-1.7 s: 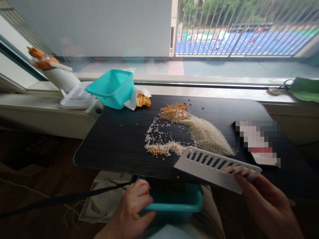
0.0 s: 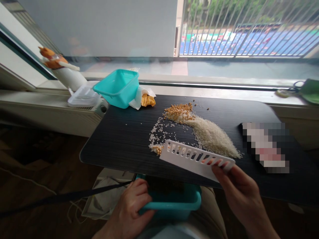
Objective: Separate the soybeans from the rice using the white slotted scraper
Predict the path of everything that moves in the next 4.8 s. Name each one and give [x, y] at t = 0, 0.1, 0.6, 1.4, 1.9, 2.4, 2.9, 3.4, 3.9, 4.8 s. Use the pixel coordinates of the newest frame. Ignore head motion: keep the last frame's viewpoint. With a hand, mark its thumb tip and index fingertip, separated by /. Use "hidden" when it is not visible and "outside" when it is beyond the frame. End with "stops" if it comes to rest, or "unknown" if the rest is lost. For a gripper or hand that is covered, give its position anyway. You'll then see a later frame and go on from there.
white slotted scraper: [197, 160] [193, 160] [196, 155] [187, 159] [182, 165] [207, 158] [199, 155] [193, 155] [188, 160] [174, 162]
teal plastic tub: [168, 199] [168, 198] [168, 198] [162, 195] [158, 194] [163, 195] [164, 195] [157, 193] [155, 192] [152, 192]
left hand: [150, 201]/[149, 215] [150, 202]/[149, 215] [150, 201]/[149, 215] [146, 198]/[144, 212] [143, 198]/[142, 210] [148, 198]/[147, 209] [149, 197]/[148, 210] [142, 196]/[141, 206] [140, 196]/[139, 207] [137, 196]/[137, 206]
right hand: [212, 167]/[207, 164] [212, 164]/[207, 161] [212, 160]/[209, 157] [203, 163]/[199, 162] [197, 172]/[192, 167] [222, 165]/[220, 162] [215, 163]/[213, 159] [208, 161]/[205, 158] [203, 166]/[199, 161] [190, 167]/[184, 164]

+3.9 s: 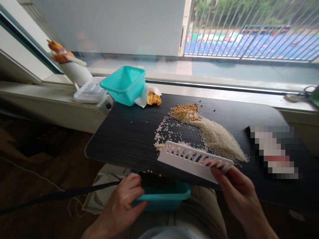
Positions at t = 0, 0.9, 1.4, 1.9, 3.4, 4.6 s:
white slotted scraper: [195, 161] [180, 162] [199, 154] [197, 154] [201, 153] [198, 159]
right hand: [211, 167]/[206, 162] [197, 169]/[191, 164] [213, 162]/[211, 157] [213, 162]/[210, 158] [216, 160]/[214, 157] [214, 165]/[210, 161]

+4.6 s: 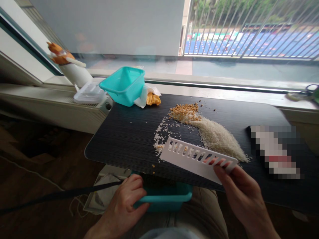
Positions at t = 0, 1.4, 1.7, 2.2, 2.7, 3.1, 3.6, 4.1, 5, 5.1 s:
white slotted scraper: [198, 159] [186, 173] [188, 166] [193, 147] [187, 145] [197, 154] [196, 164] [175, 170] [195, 161] [194, 162]
teal plastic tub: [160, 193] [162, 193] [162, 192] [161, 192] [160, 190] [161, 190] [157, 190] [144, 189] [149, 192] [151, 192]
left hand: [146, 195]/[144, 208] [147, 195]/[145, 206] [148, 194]/[145, 207] [147, 194]/[145, 207] [147, 192]/[144, 205] [147, 192]/[144, 205] [142, 192]/[141, 203] [130, 191]/[131, 201] [134, 197]/[133, 208] [135, 197]/[134, 208]
right hand: [214, 166]/[209, 161] [205, 178]/[198, 172] [203, 179]/[199, 170] [210, 157]/[207, 153] [205, 153]/[200, 150] [213, 163]/[208, 157] [214, 169]/[208, 164] [191, 177]/[185, 170] [209, 170]/[207, 163] [208, 171]/[206, 163]

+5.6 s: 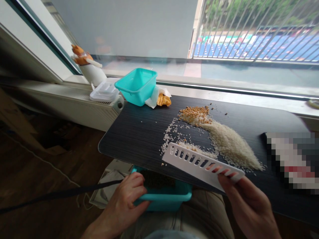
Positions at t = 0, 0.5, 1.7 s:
white slotted scraper: [201, 166] [196, 177] [214, 151]
teal plastic tub: [160, 190] [161, 190] [174, 196]
left hand: [147, 193]/[144, 205] [146, 193]/[146, 204] [158, 197]/[156, 208]
right hand: [218, 177]/[215, 168] [215, 186]/[210, 178] [233, 162]/[227, 156]

